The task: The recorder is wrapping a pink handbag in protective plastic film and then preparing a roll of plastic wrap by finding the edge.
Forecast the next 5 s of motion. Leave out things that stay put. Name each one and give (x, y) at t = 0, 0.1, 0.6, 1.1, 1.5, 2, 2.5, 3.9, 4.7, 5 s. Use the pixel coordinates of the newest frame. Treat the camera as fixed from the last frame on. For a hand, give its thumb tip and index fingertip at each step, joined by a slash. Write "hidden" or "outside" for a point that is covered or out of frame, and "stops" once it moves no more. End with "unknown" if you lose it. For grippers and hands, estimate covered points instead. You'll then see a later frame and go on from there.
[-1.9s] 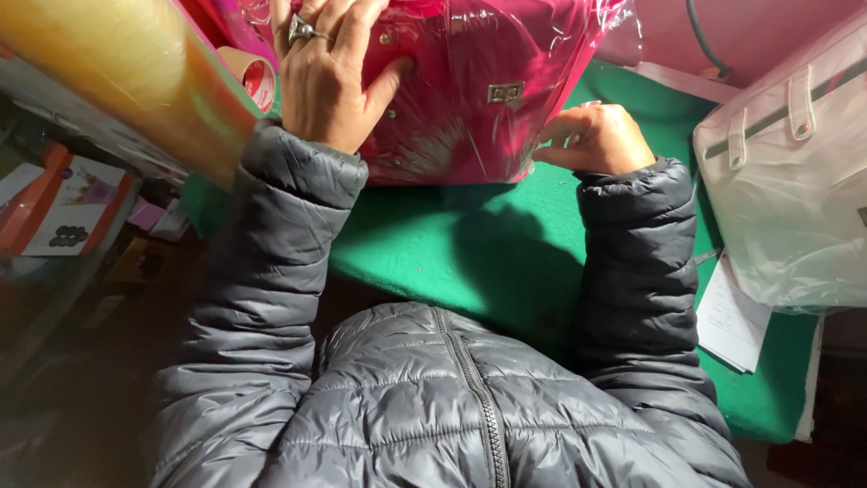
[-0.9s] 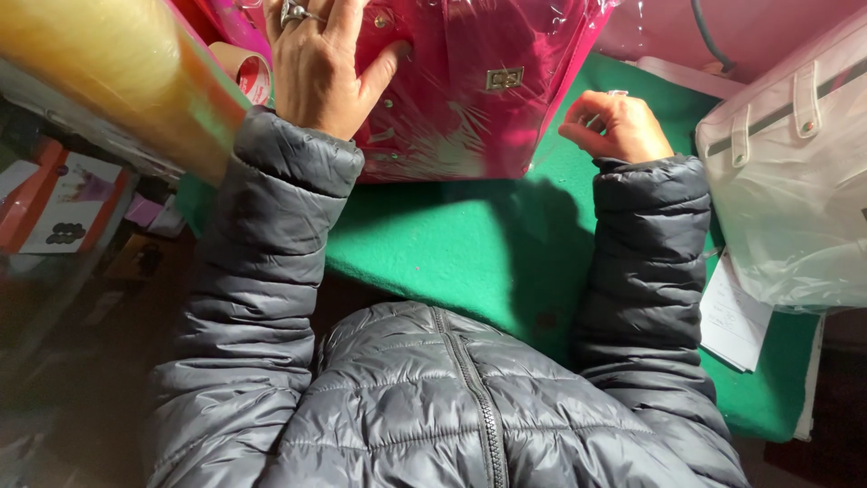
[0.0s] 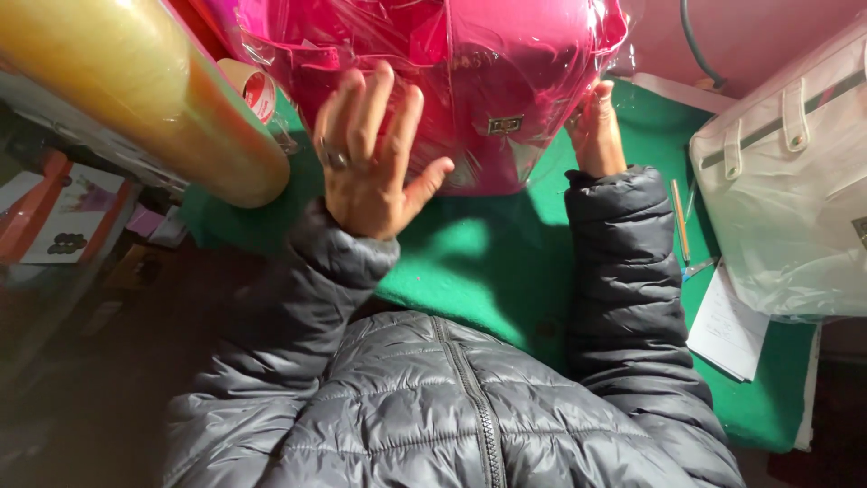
pink handbag wrapped in clear film: (440, 79) (439, 77) (443, 76) (450, 96) (459, 102) (470, 110) (453, 129) (451, 135) stops
left hand: (445, 160)/(415, 90) (451, 183)/(419, 121) (475, 220)/(450, 152) (470, 220)/(437, 155) (480, 240)/(439, 172) (436, 204)/(397, 107) (427, 241)/(399, 216) (393, 259)/(380, 263) (404, 259)/(411, 249) (411, 270)/(412, 271)
right hand: (612, 86)/(574, 63) (608, 86)/(577, 57) (593, 91)/(587, 54) (560, 117)/(554, 109) (572, 150)/(568, 128) (521, 188)/(519, 175) (479, 216)/(496, 212) (513, 252)/(523, 243) (484, 241)/(478, 236) (483, 243)/(481, 246)

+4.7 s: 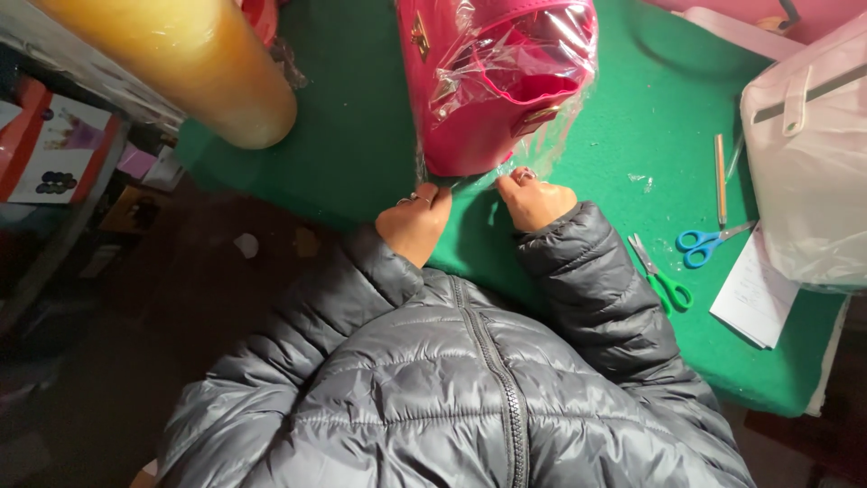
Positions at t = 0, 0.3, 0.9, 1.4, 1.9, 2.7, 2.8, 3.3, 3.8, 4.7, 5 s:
left hand: (431, 207)/(439, 196) (438, 219)/(440, 220) (444, 204)/(419, 197) (463, 190)/(458, 185) (470, 191)/(469, 178) (464, 192)/(468, 190) (463, 192)/(471, 186) (461, 190)/(466, 189) (465, 188)/(468, 190) (458, 185)/(463, 187) (464, 191)/(469, 189)
right hand: (515, 192)/(509, 187) (514, 195)/(511, 198) (529, 198)/(554, 178) (514, 189)/(512, 180) (506, 183)/(502, 168) (497, 195)/(489, 168) (496, 195)/(489, 167) (486, 183)/(493, 168) (500, 175)/(496, 167) (508, 163)/(538, 166) (510, 163)/(538, 168)

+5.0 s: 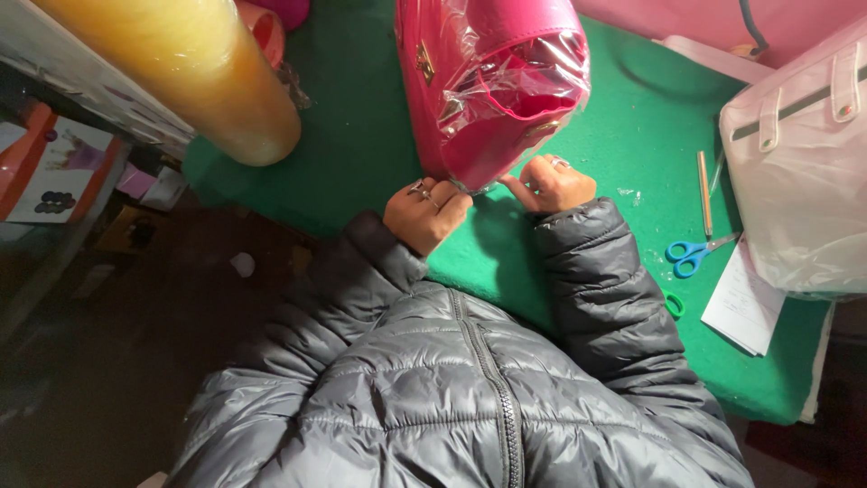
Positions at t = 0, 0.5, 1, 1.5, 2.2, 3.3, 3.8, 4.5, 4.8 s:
pink handbag wrapped in clear film: (490, 83) (494, 79) (494, 82) (489, 83) (495, 81) (492, 86) (495, 88) (512, 51) (509, 32)
left hand: (458, 203)/(463, 201) (463, 136)/(455, 97) (460, 164)/(481, 140) (462, 175)/(483, 154) (457, 163)/(435, 155) (450, 168)/(445, 161) (434, 173)/(418, 151) (559, 163)/(583, 121) (564, 138)/(587, 117)
right hand: (503, 178)/(529, 183) (502, 183)/(527, 186) (503, 185)/(527, 186) (502, 185)/(525, 186) (504, 184)/(527, 188) (502, 184)/(524, 184) (541, 168)/(552, 162) (572, 159)/(606, 154) (562, 169)/(588, 154)

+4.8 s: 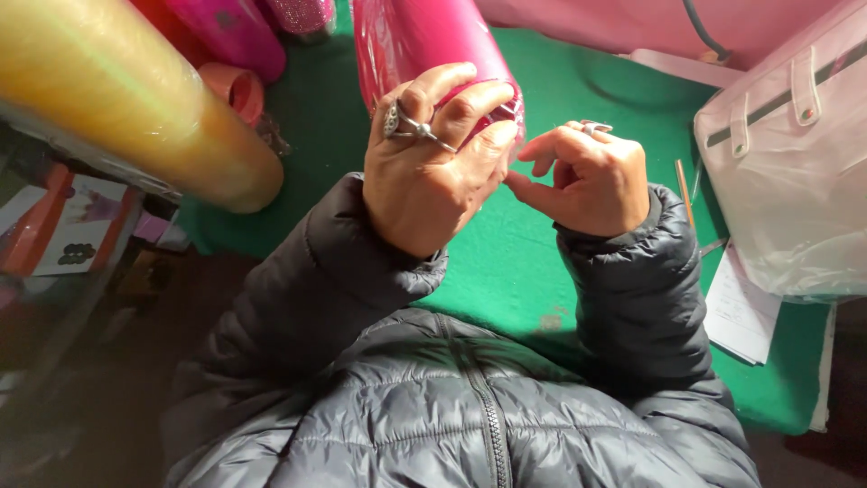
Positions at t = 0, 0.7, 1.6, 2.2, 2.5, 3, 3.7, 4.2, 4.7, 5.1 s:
pink handbag wrapped in clear film: (433, 57) (423, 62) (422, 70) (420, 76) (418, 82) (420, 93) (413, 111) (426, 104) (453, 96) (501, 72)
left hand: (495, 144)/(507, 123) (480, 155)/(496, 129) (475, 164)/(493, 141) (472, 176)/(479, 142) (475, 166)/(478, 136) (440, 183)/(474, 160) (397, 217)/(400, 196) (370, 196)/(330, 142) (440, 217)/(409, 164) (500, 228)/(499, 171)
right hand: (510, 173)/(530, 158) (496, 175)/(515, 162) (504, 154)/(517, 151) (515, 158)/(525, 162) (500, 165)/(504, 171) (476, 191)/(482, 170) (498, 212)/(532, 207) (466, 233)/(542, 135) (465, 209)/(514, 142) (565, 156)/(586, 106)

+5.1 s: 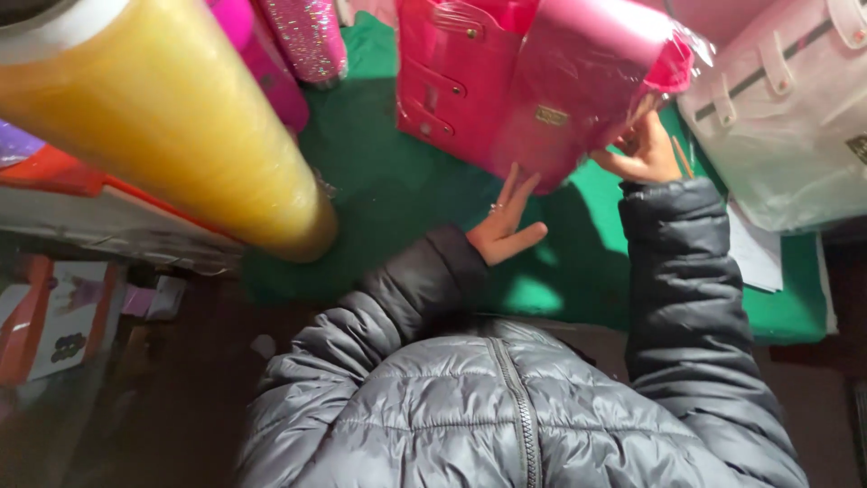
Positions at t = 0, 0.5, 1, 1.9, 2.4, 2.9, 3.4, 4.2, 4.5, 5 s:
pink handbag wrapped in clear film: (535, 81) (557, 96) (557, 96) (544, 84) (542, 91) (537, 94) (544, 87) (488, 16) (475, 9) (481, 37)
left hand: (540, 229)/(531, 176) (425, 127)/(424, 108) (458, 208)/(432, 172) (381, 57)/(388, 11) (380, 63)/(392, 46) (420, 174)/(402, 148) (447, 177)/(422, 143) (425, 90)/(382, 70) (431, 85)/(388, 61) (467, 147)/(426, 105)
right hand: (596, 154)/(611, 105) (626, 165)/(674, 121) (600, 208)/(608, 202) (591, 204)/(598, 199) (591, 207)/(600, 195) (561, 220)/(608, 181) (554, 211)/(596, 171) (522, 111)/(549, 66) (518, 89)/(544, 37) (523, 110)/(572, 57)

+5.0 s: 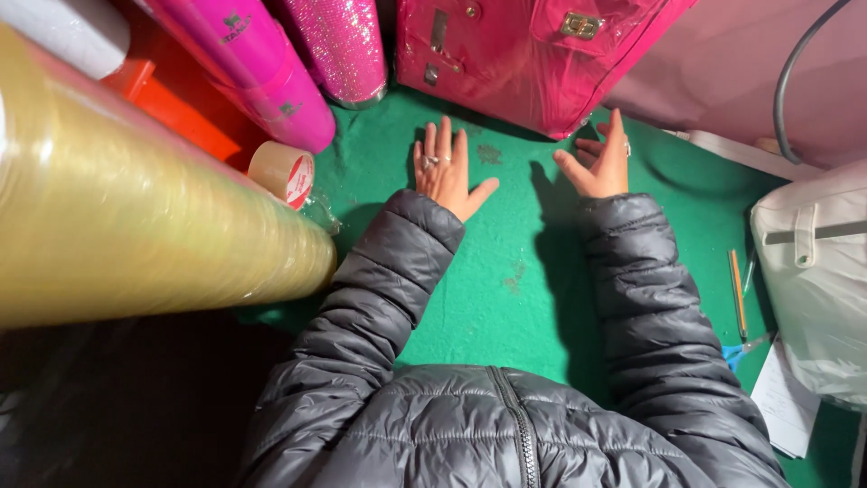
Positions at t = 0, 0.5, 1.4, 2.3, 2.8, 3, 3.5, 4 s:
large yellowish roll of plastic wrap: (142, 210) (142, 210) (121, 258) (393, 252) (403, 248) (408, 258) (435, 283) (473, 310)
left hand: (493, 182)/(459, 131) (490, 249)/(470, 193) (265, 285)/(43, 271) (389, 331)/(306, 202) (371, 306)/(369, 219) (362, 287)/(359, 204) (368, 296)/(375, 241) (391, 309)/(410, 287)
right hand: (558, 153)/(621, 109) (521, 247)/(538, 194) (506, 331)/(511, 260) (480, 356)/(498, 256) (530, 422)/(538, 291) (513, 419)/(539, 313) (572, 410)/(617, 307) (622, 371)/(627, 307)

